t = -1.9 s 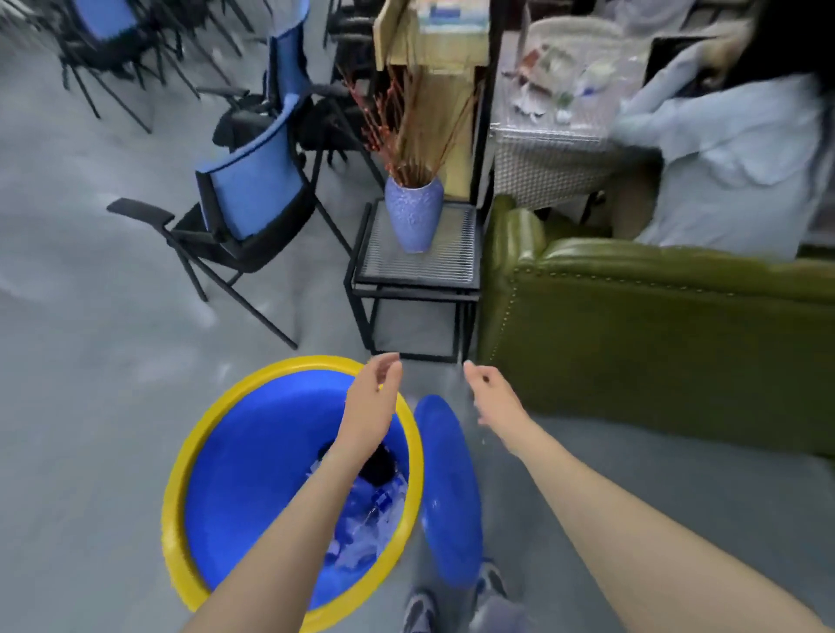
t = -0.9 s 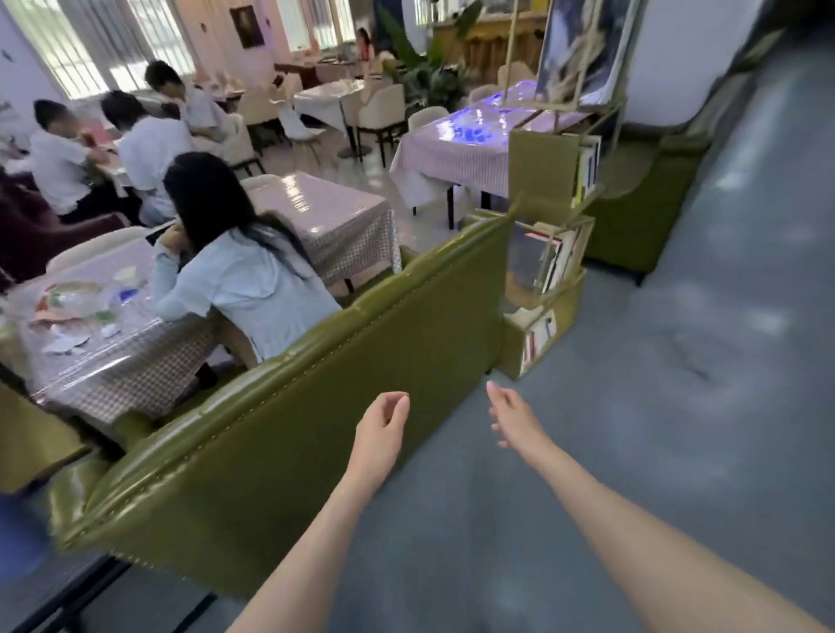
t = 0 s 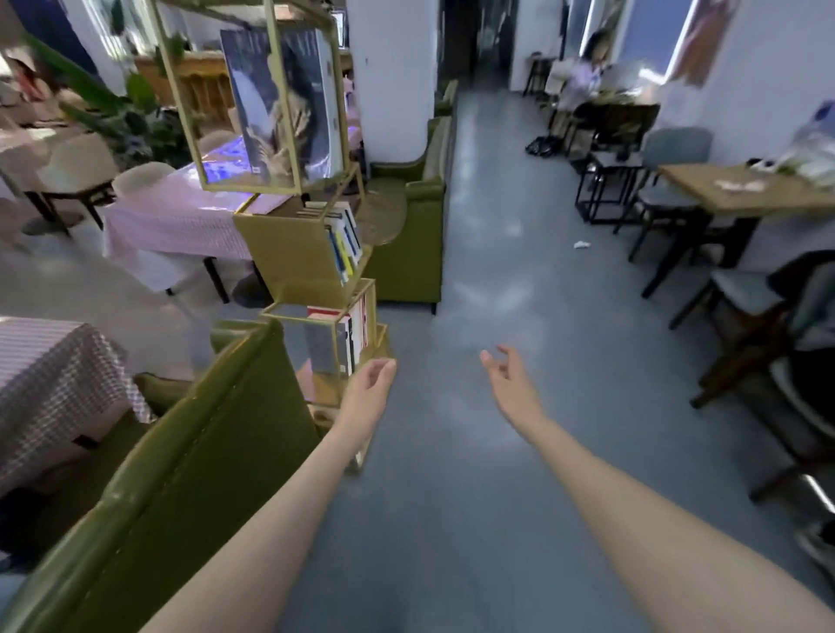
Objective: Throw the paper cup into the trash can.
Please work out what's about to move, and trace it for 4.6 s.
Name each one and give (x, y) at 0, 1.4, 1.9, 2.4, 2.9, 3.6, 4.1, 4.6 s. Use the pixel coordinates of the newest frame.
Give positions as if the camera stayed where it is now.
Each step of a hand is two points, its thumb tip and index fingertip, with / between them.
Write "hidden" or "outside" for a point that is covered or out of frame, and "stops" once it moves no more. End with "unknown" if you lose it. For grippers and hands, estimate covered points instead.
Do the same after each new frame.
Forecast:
left hand: (395, 361)/(397, 364) (582, 207)/(584, 212) (597, 181)/(597, 187) (611, 163)/(610, 168) (644, 152)/(642, 158) (681, 138)/(680, 144) (705, 143)/(703, 149) (741, 141)/(739, 147)
right hand: (482, 353)/(493, 348) (623, 220)/(629, 229) (641, 185)/(649, 195) (647, 171)/(653, 181) (679, 162)/(684, 171) (709, 150)/(715, 161) (728, 157)/(733, 165) (758, 156)/(763, 164)

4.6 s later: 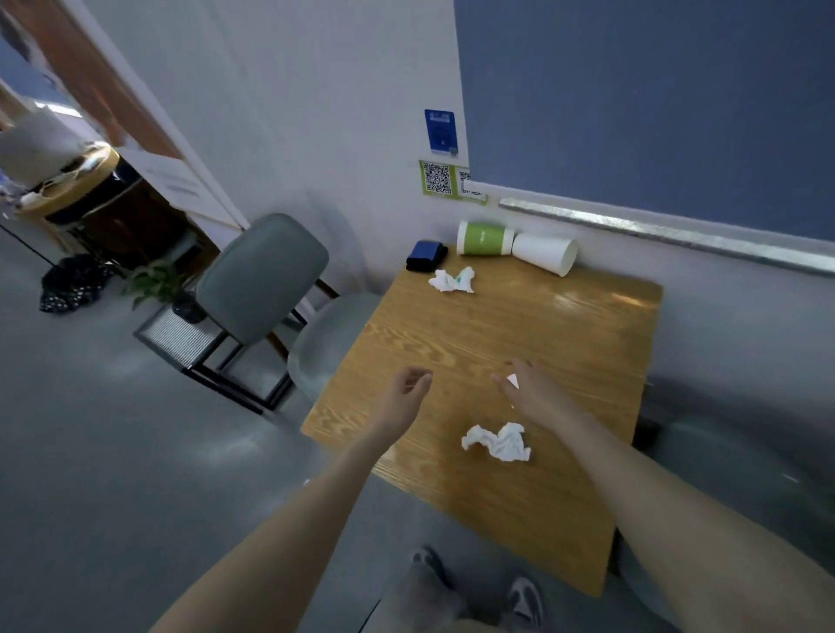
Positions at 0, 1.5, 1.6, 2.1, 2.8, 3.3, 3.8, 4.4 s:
green paper cup: (484, 239) (488, 239) (489, 240) (494, 240) (497, 253) (496, 271) (489, 282) (500, 300)
white paper cup: (544, 253) (527, 245) (529, 247) (538, 254) (540, 256) (543, 264) (554, 282) (537, 292)
left hand: (428, 373)/(432, 373) (459, 250)/(476, 219) (462, 252)/(478, 219) (477, 256)/(481, 217) (503, 268)/(490, 244) (502, 284)/(489, 256) (493, 298)/(482, 260) (501, 318)/(490, 278)
right hand: (493, 374)/(505, 361) (525, 257)/(534, 238) (535, 258)/(536, 237) (547, 271)/(547, 235) (549, 278)/(555, 242) (541, 285)/(562, 247) (537, 282)/(570, 253) (535, 258)/(545, 277)

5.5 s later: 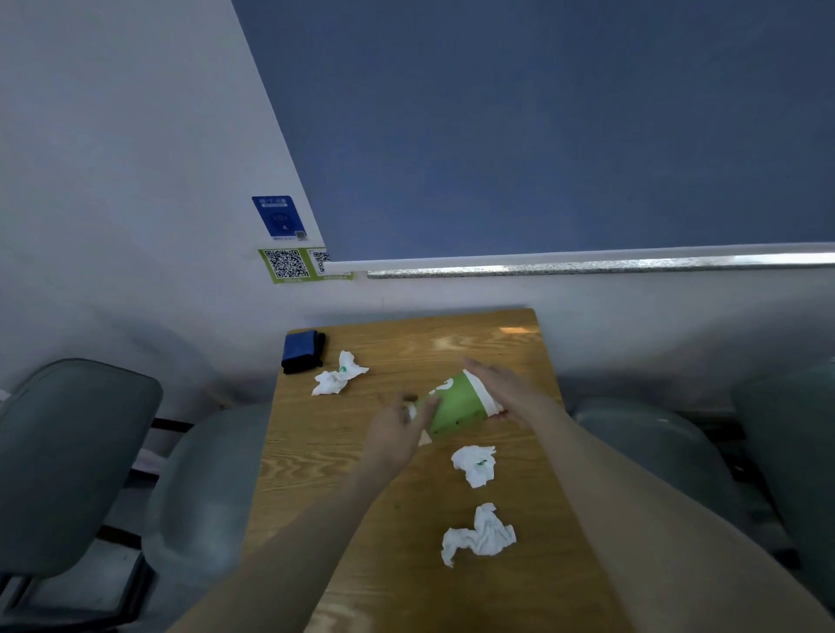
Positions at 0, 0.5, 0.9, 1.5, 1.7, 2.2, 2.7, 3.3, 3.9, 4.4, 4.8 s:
green paper cup: (455, 403) (476, 466) (581, 570) outside outside hidden hidden hidden hidden hidden hidden
left hand: (436, 393)/(417, 394) (437, 430)/(442, 466) (542, 508)/(543, 538) outside outside unknown
right hand: (461, 357)/(468, 375) (512, 421)/(521, 437) (651, 541)/(641, 566) outside outside unknown

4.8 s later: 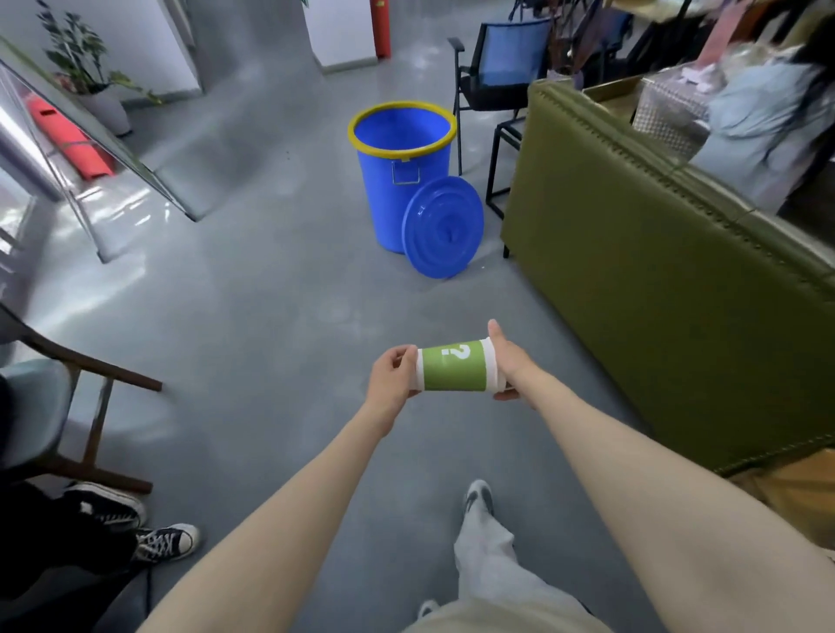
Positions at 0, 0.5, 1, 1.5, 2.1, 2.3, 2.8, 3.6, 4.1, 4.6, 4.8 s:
green paper cup: (455, 365) (442, 265) (427, 218) (390, 161) (378, 128) (381, 117) (393, 108) (399, 132) (407, 180) (413, 208) (414, 215)
left hand: (411, 351)/(417, 354) (410, 247)/(415, 260) (398, 200)/(405, 212) (363, 141)/(368, 150) (357, 107)/(358, 115) (360, 94)/(363, 102) (377, 88)/(379, 95) (392, 113)/(393, 119) (400, 166)/(400, 167) (407, 193)/(406, 199) (406, 202)/(406, 208)
right hand: (491, 321)/(475, 355) (472, 217)/(460, 247) (449, 176)/(446, 197) (409, 123)/(406, 146) (394, 95)/(392, 116) (396, 89)/(395, 107) (402, 85)/(404, 101) (410, 118)/(410, 127) (417, 169)/(423, 177) (419, 196)/(428, 205) (419, 205)/(428, 210)

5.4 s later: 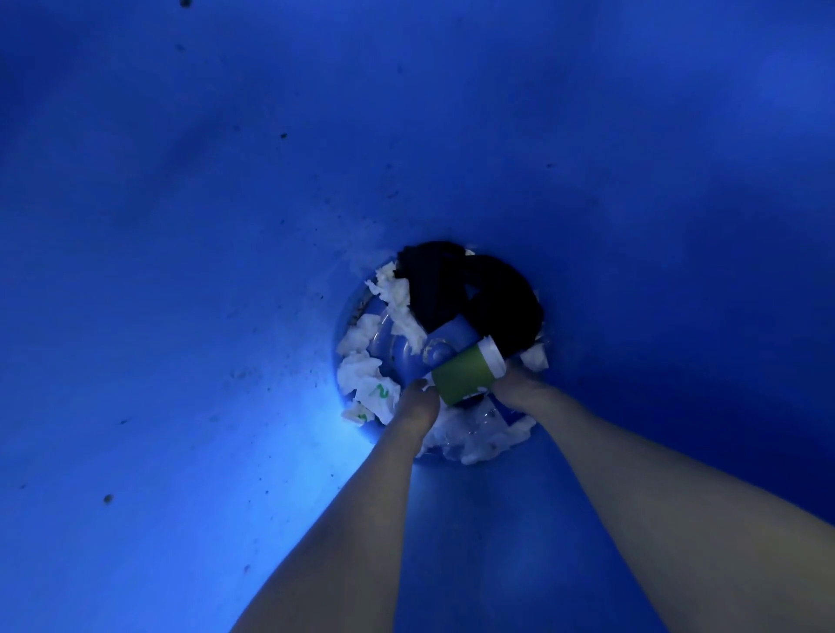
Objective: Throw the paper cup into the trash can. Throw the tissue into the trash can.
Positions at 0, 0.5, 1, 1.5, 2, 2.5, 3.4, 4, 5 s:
left hand: (432, 390)/(430, 383) (418, 388)/(429, 397) (413, 394)/(434, 407) unknown
right hand: (488, 377)/(499, 372) (479, 372)/(506, 359) (495, 383)/(513, 358) (772, 610)/(707, 450) unknown

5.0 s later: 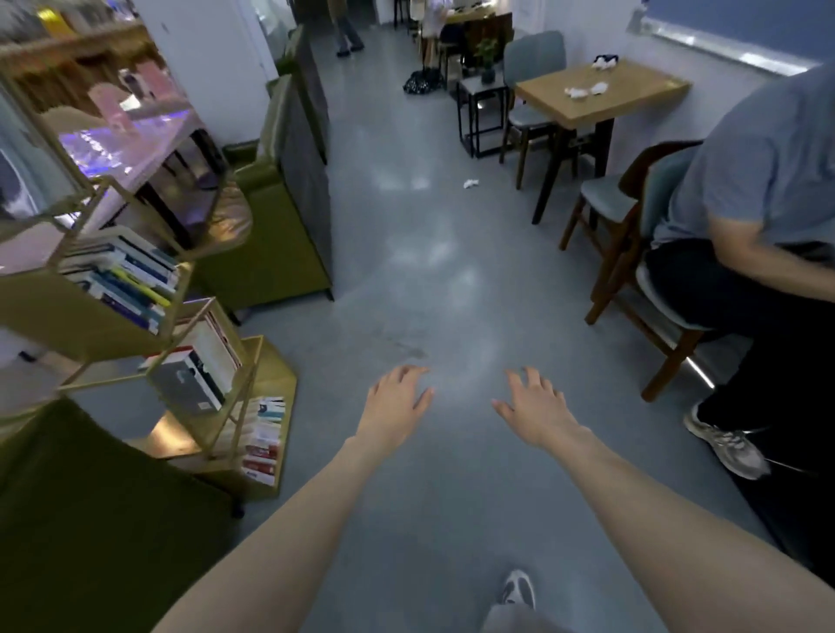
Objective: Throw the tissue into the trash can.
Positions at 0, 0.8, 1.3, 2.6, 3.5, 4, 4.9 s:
left hand: (429, 388)/(422, 370) (456, 234)/(449, 231) (460, 173)/(456, 175) (490, 94)/(487, 96) (531, 65)/(530, 68) (553, 59)/(552, 64) (564, 64)/(564, 74)
right hand: (496, 398)/(508, 368) (502, 245)/(513, 232) (494, 192)/(505, 184) (519, 107)/(527, 107) (548, 83)/(555, 85) (568, 80)/(575, 79) (563, 93)/(568, 94)

